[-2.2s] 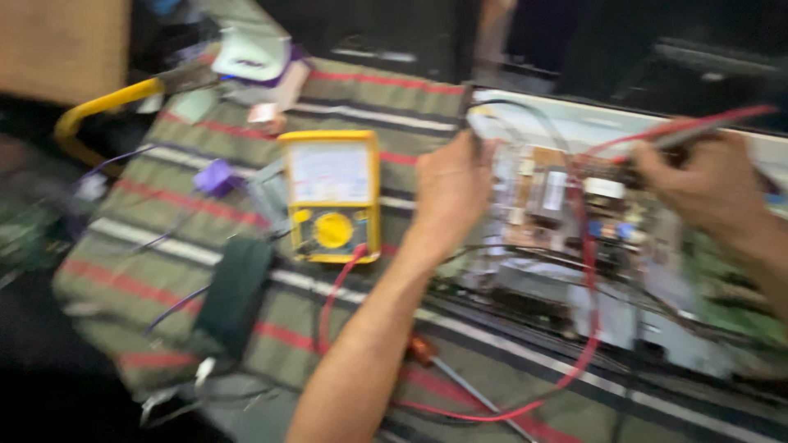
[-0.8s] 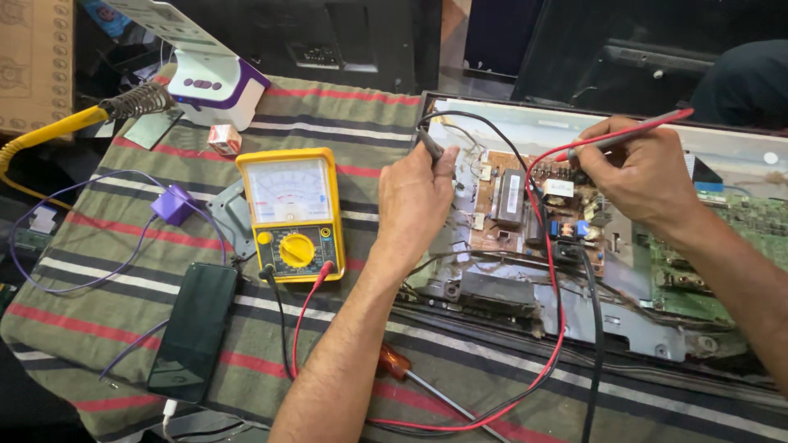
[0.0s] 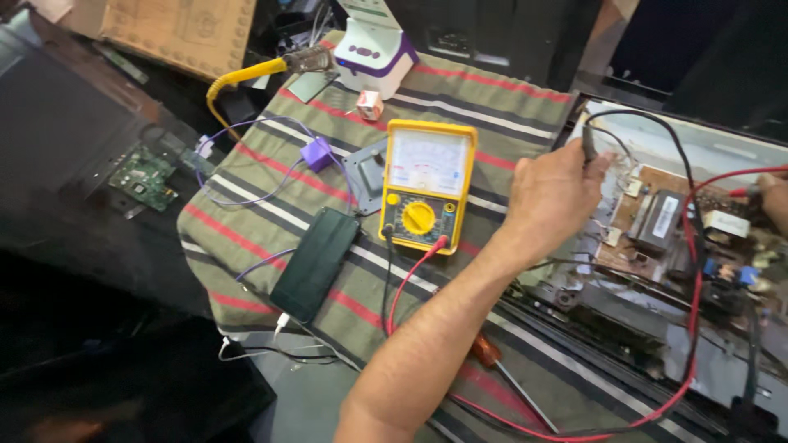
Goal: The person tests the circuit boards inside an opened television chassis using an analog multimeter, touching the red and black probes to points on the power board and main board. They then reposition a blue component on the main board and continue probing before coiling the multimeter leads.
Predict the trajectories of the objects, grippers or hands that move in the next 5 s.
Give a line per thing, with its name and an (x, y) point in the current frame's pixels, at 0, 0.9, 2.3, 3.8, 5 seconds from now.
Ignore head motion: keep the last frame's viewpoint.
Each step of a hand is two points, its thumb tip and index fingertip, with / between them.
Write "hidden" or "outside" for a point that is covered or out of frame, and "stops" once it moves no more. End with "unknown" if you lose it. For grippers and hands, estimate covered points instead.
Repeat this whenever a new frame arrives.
red multimeter probe: (757, 192) (750, 188) (771, 186) outside outside
black multimeter probe: (589, 143) (590, 143) (589, 148) (577, 154) (580, 156)
left hand: (611, 155)/(589, 161) (615, 154)/(589, 166) (606, 168)/(590, 166) (600, 171)/(585, 172) (603, 173)/(581, 178)
right hand: (752, 157)/(727, 181) (735, 154)/(723, 172) (757, 177)/(754, 190) (763, 186)/(754, 188) (764, 188)/(758, 197)

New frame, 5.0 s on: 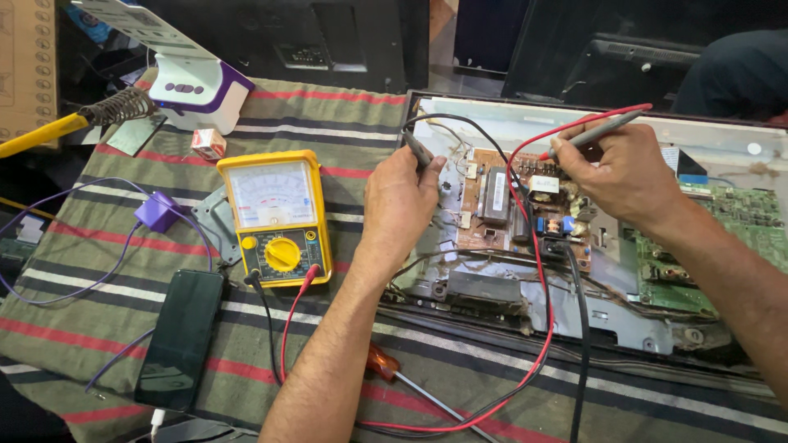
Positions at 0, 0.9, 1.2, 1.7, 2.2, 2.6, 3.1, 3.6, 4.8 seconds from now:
red multimeter probe: (593, 134) (615, 131) (561, 205) (566, 208) (574, 172) (619, 147) (692, 111) (682, 111) (679, 111)
left hand: (441, 161)/(426, 170) (442, 158)/(429, 165) (443, 159)/(432, 163) (445, 158)/(435, 156) (448, 156)/(438, 153) (447, 156)/(436, 153) (444, 160)/(432, 161) (442, 160)/(434, 160) (444, 162)/(435, 168)
right hand: (557, 146)/(558, 153) (568, 130)/(555, 122) (524, 199)/(500, 188) (528, 208)/(513, 197) (536, 187)/(526, 186) (560, 150)/(557, 154) (659, 113)/(648, 117) (651, 118)/(641, 120) (652, 119)/(640, 121)

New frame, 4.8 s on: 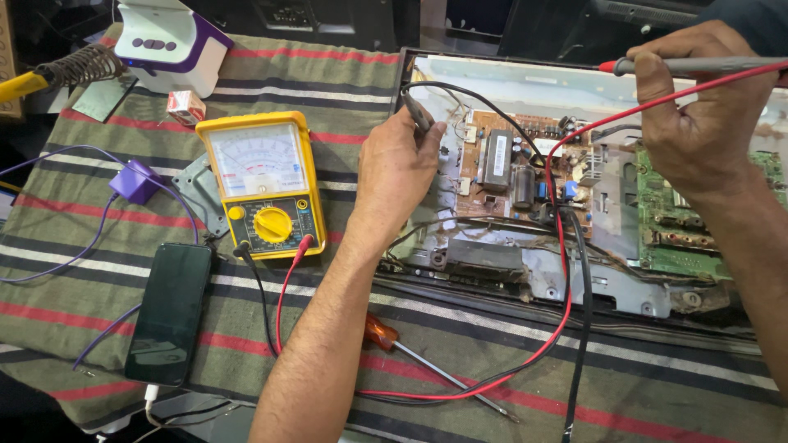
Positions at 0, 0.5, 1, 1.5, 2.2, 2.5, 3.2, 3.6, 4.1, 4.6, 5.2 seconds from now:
red multimeter probe: (692, 65) (712, 59) (748, 38) (784, 37) outside outside hidden hidden (553, 418) (740, 415) (731, 398)
black multimeter probe: (417, 113) (413, 115) (413, 115) (409, 117) (391, 117) (380, 117) (371, 117) hidden hidden hidden hidden
left hand: (441, 125)/(431, 131) (440, 126)/(426, 133) (440, 127)/(427, 136) (435, 126)/(423, 136) (426, 132)/(411, 132) (413, 129)/(390, 137) (410, 125)/(402, 126) (337, 90)/(339, 93) (261, 135)/(266, 138) (268, 139)/(274, 142) (273, 142)/(280, 144)
right hand: (662, 75)/(649, 77) (679, 60)/(668, 69) (718, 32)/(694, 54) (732, 17)/(707, 40) outside outside/(600, 395) outside outside outside (718, 407)/(741, 377) (715, 397)/(734, 356)

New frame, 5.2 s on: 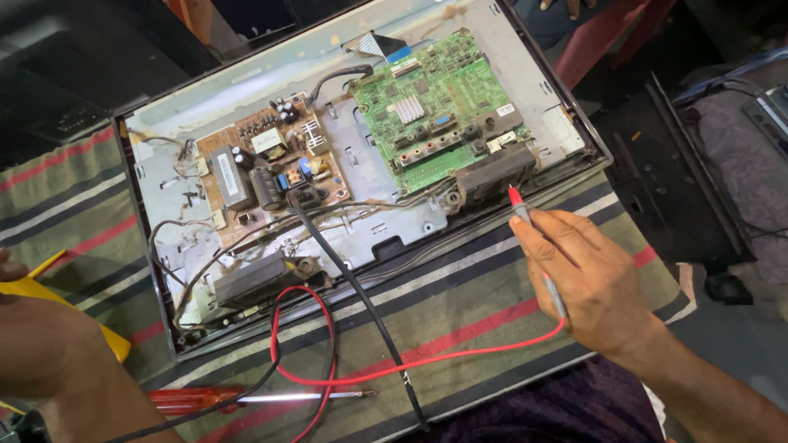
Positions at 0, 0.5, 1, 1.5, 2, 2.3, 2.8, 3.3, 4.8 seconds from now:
red multimeter probe: (537, 252) (535, 249) (534, 249) (535, 266) (528, 265) (542, 253) (539, 254) (526, 263) (518, 271)
left hand: (22, 288)/(36, 284) (26, 289)/(43, 284) (28, 287)/(47, 282) (26, 287)/(49, 281) (28, 286)/(51, 278) stops
right hand: (532, 257)/(517, 218) (533, 256)/(517, 214) (533, 256)/(516, 211) (524, 262)/(511, 233) (521, 266)/(505, 233) (533, 252)/(522, 218) (530, 255)/(520, 219) (515, 268)/(503, 235) (512, 273)/(494, 244)

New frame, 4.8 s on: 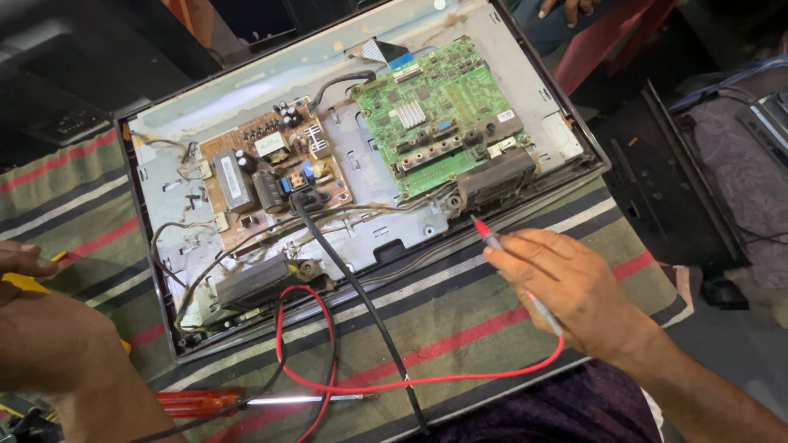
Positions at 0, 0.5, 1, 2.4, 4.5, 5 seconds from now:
red multimeter probe: (517, 276) (538, 288) (578, 315) (561, 317) (536, 47) (572, 78)
black multimeter probe: hidden outside outside (46, 286) (87, 227) (112, 231)
left hand: (15, 287)/(52, 276) outside/(30, 271) outside (131, 316)/(144, 324) (113, 194)/(146, 192) (128, 205)/(155, 218)
right hand: (511, 277)/(493, 249) (514, 280)/(509, 252) (528, 295)/(541, 285) (518, 307)/(531, 297) (533, 59)/(527, 55) (535, 76)/(530, 92)

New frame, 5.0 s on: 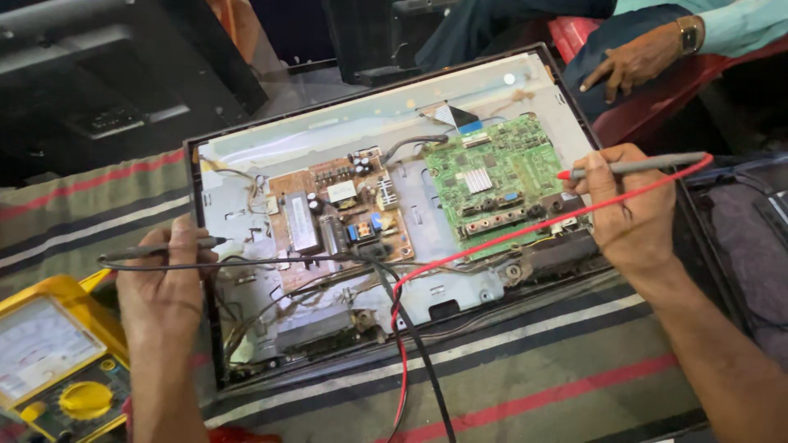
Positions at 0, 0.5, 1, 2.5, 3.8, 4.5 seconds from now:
red multimeter probe: (630, 166) (613, 170) stops
right hand: (595, 159)/(585, 171) (578, 163)/(572, 170) (572, 164)/(572, 171) stops

